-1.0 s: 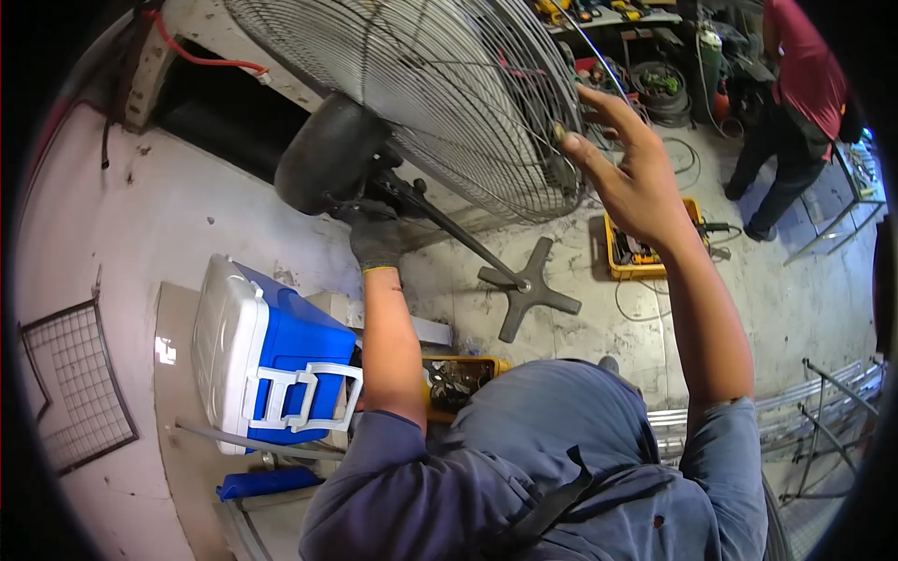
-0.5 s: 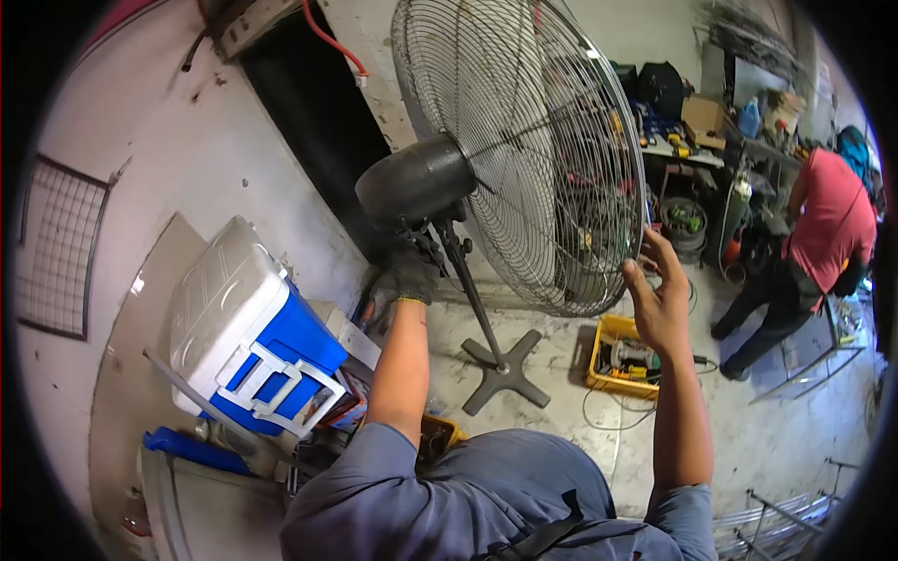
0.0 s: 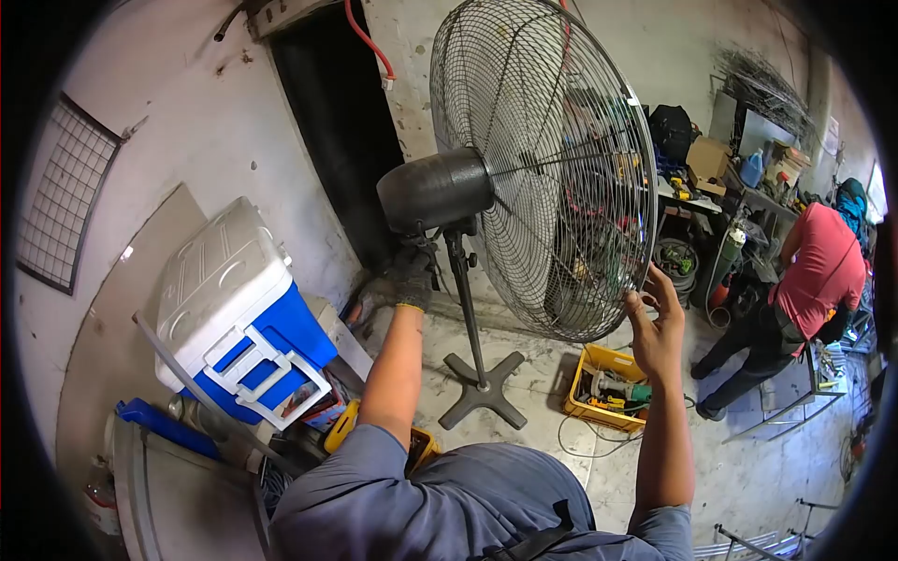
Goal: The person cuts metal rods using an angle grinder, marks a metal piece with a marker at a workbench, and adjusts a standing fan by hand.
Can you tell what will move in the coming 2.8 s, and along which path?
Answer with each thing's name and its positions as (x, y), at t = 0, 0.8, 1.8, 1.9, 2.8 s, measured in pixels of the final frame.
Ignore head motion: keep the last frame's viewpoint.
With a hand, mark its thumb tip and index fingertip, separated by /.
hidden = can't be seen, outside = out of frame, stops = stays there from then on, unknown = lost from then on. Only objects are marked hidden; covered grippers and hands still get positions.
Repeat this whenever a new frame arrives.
right hand: (629, 295)/(647, 263) (626, 300)/(645, 267) (642, 331)/(663, 305) (641, 344)/(660, 324) (587, 523)/(597, 534)

